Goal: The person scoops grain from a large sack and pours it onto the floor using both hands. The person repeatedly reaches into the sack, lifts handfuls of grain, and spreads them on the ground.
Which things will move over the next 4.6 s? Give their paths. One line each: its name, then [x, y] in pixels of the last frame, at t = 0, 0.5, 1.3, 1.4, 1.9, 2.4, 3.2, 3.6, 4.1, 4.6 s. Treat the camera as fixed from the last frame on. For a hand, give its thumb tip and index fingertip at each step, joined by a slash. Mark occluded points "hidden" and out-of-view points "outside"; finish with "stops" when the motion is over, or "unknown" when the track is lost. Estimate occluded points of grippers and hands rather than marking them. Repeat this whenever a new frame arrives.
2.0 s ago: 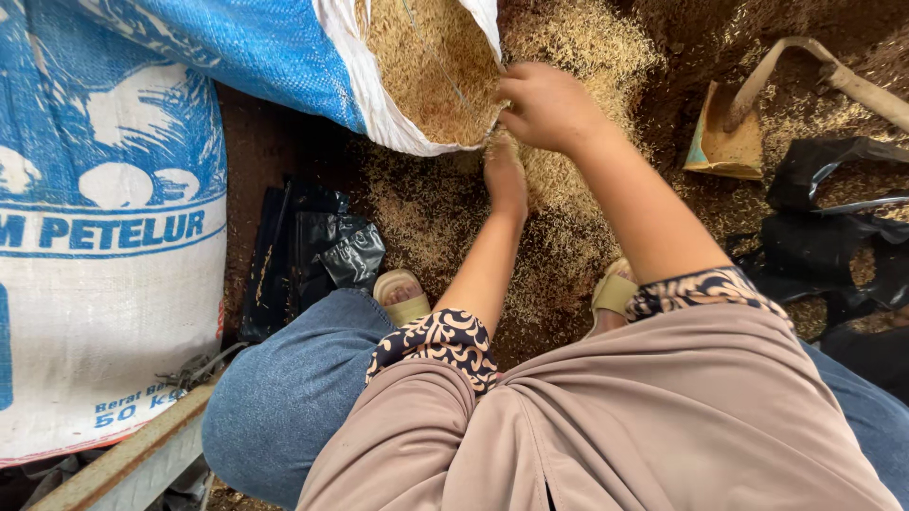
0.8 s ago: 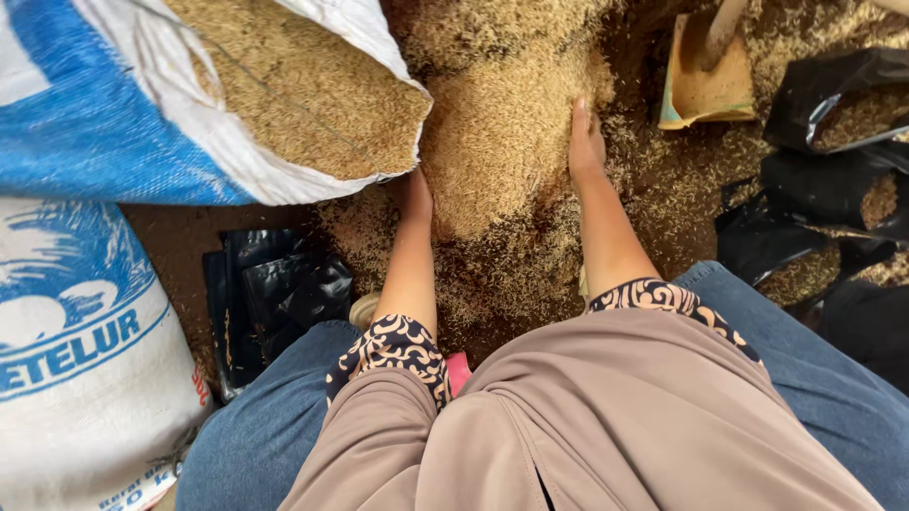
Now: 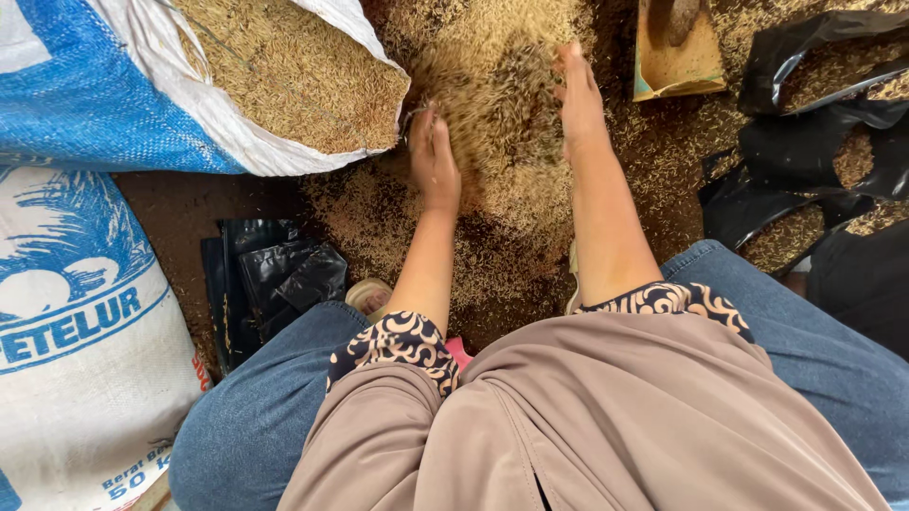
pile of rice husk grain: [504, 97] [500, 124] [492, 127] [491, 151] [481, 161] [498, 102] [501, 101] [498, 115] [489, 73] [457, 105]
left hand: [437, 123]/[431, 107] [414, 162]/[400, 156] [416, 166]/[398, 172] [410, 187]/[379, 202] [438, 164]/[432, 171] [397, 155]/[389, 153] [411, 159]/[408, 152] [422, 133]/[440, 132] [463, 102]/[439, 88] [415, 147]/[413, 147]
right hand: [575, 48]/[581, 53] [575, 120]/[580, 130] [570, 124]/[580, 132] [561, 157]/[576, 161] [533, 151]/[533, 158] [596, 71]/[598, 66] [579, 74]/[574, 91] [541, 80]/[545, 96] [508, 76]/[563, 57] [432, 48]/[426, 35]

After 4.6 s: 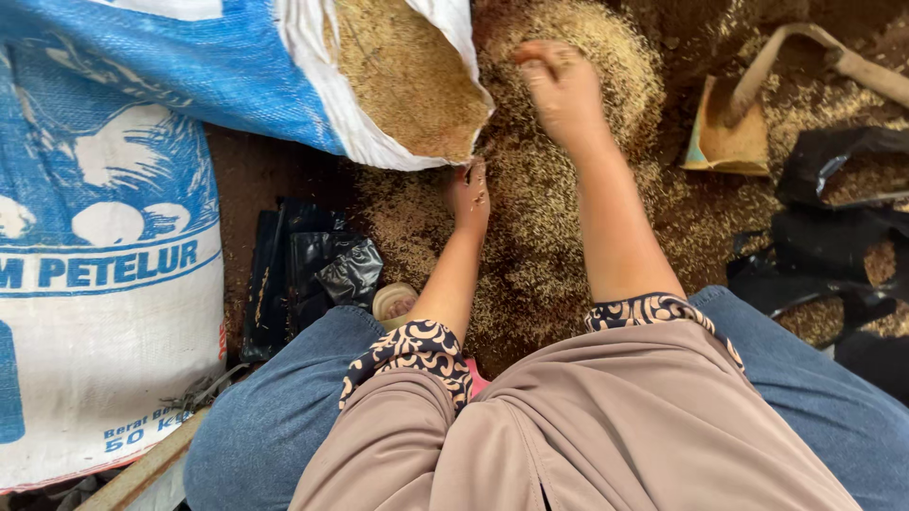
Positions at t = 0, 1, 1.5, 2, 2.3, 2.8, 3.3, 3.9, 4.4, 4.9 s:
pile of rice husk grain: [561, 135] [561, 135] [561, 135] [559, 110] [558, 146] [555, 155] [568, 136] [570, 133] [567, 123] [602, 121]
left hand: [474, 159]/[469, 159] [422, 138]/[448, 118] [422, 152]/[450, 127] [556, 163]/[551, 132] [450, 170]/[426, 167] [462, 176]/[462, 183] [505, 137]/[516, 137] [440, 149]/[432, 152] [458, 140]/[447, 135] [516, 113]/[497, 103]
right hand: [527, 68]/[522, 56] [452, 121]/[447, 102] [432, 153]/[432, 130] [586, 150]/[573, 121] [641, 146]/[651, 147] [626, 128]/[619, 140] [632, 107]/[613, 108] [669, 77]/[682, 69] [646, 74]/[635, 89] [665, 67]/[638, 69]

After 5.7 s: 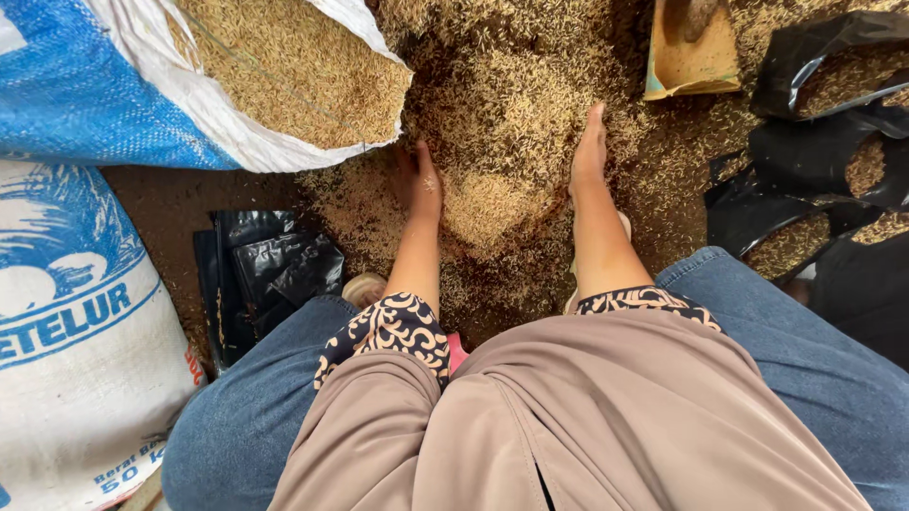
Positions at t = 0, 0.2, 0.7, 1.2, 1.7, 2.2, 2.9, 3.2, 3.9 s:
pile of rice husk grain: [507, 142] [509, 136] [495, 102] [490, 147] [499, 108] [502, 102] [503, 112] [509, 98] [500, 81]
left hand: [423, 142]/[395, 145] [428, 124]/[408, 134] [428, 99]/[425, 93] [429, 176]/[427, 187] [401, 132]/[374, 126] [402, 112]/[393, 111] [461, 97]/[460, 84] [490, 130]/[473, 99] [408, 81]/[423, 125]
right hand: [599, 110]/[603, 116] [602, 101]/[600, 106] [553, 47]/[570, 50] [528, 171]/[524, 183] [591, 76]/[602, 78] [589, 23]/[603, 53] [527, 74]/[538, 78] [543, 59]/[544, 49] [456, 99]/[462, 41]

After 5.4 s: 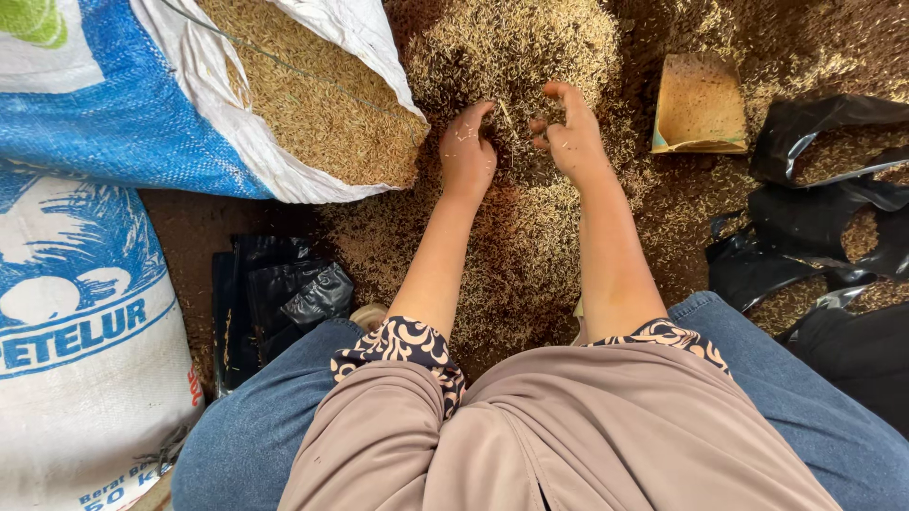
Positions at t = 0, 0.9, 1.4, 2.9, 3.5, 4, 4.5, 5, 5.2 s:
pile of rice husk grain: [518, 121] [499, 145] [483, 164] [527, 120] [498, 140] [498, 140] [498, 140] [503, 150] [518, 129]
left hand: [488, 132]/[493, 105] [462, 150]/[468, 140] [334, 245]/[333, 226] [473, 98]/[442, 101] [464, 159]/[455, 150] [424, 166]/[391, 168] [372, 164]/[388, 138] [401, 169]/[435, 143] [387, 172]/[415, 145]
right hand: [555, 125]/[545, 82] [505, 137]/[503, 128] [532, 123]/[532, 114] [554, 53]/[565, 59] [511, 143]/[507, 138] [356, 97]/[308, 69] [354, 165]/[333, 127] [417, 138]/[413, 130] [350, 153]/[325, 115]

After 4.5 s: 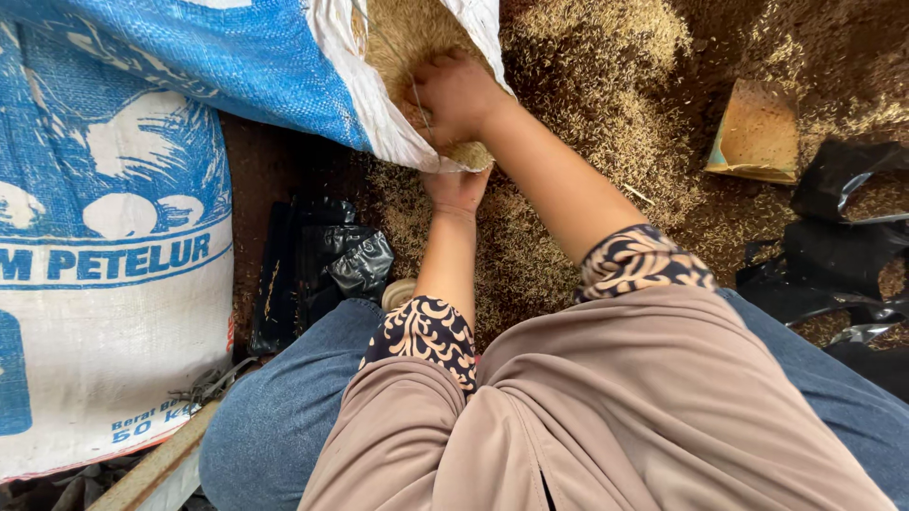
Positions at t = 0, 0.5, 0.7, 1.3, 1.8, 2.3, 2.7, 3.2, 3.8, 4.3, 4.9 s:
pile of rice husk grain: [582, 121] [567, 147] [579, 131] [574, 132] [555, 157] [564, 146] [605, 137] [568, 173] [582, 160] [583, 147] [587, 158]
left hand: [433, 138]/[453, 116] [459, 149]/[494, 130] [444, 149]/[473, 129] [582, 156]/[563, 123] [457, 147]/[435, 149] [516, 135]/[507, 143] [570, 125]/[548, 109] [471, 176]/[435, 165] [522, 130]/[506, 123] [554, 140]/[534, 115] [498, 127]/[503, 118]
right hand: [423, 133]/[407, 93] [494, 118]/[488, 111] [426, 120]/[410, 78] [596, 139]/[580, 114] [644, 96]/[653, 102] [636, 79]/[620, 81] [637, 98]/[650, 81] [663, 171]/[662, 181] [674, 121]/[661, 134] [588, 154]/[594, 122] [601, 131]/[589, 121]

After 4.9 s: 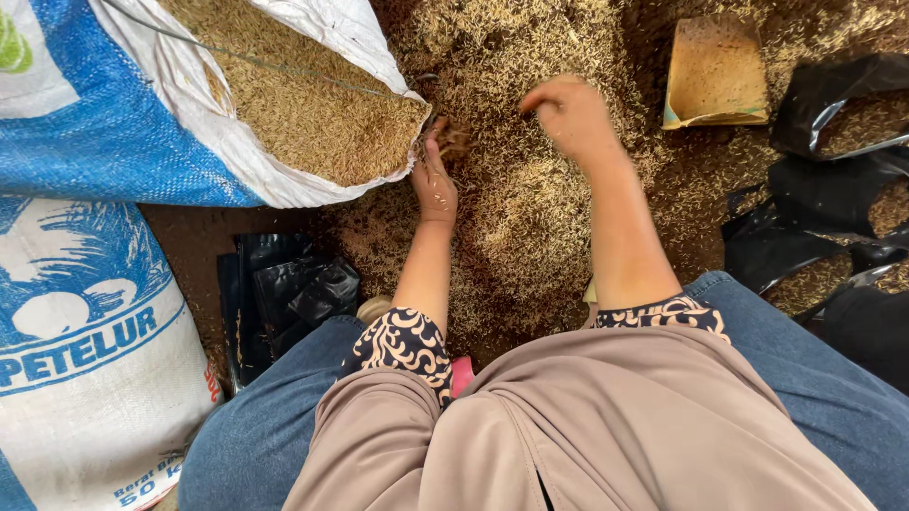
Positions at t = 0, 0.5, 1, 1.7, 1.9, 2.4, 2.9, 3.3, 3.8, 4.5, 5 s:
pile of rice husk grain: [518, 149] [512, 163] [514, 141] [514, 116] [518, 116] [532, 97] [505, 148] [508, 142] [531, 132] [500, 135] [510, 142]
left hand: [430, 136]/[438, 122] [435, 157]/[430, 153] [391, 127]/[385, 132] [403, 103]/[418, 95] [436, 104]/[452, 105] [465, 92]/[468, 84] [498, 156]/[483, 125] [473, 161]/[464, 133] [380, 174]/[404, 164] [412, 149]/[400, 147] [415, 131]/[414, 123]
right hand: [526, 118]/[513, 110] [488, 92]/[486, 90] [580, 23]/[583, 18] [561, 26]/[562, 29] [555, 34]/[545, 28] [560, 58]/[596, 30] [511, 158]/[508, 118] [514, 149]/[502, 108] [321, 165]/[305, 109] [536, 82]/[551, 65] [566, 40]/[571, 51]

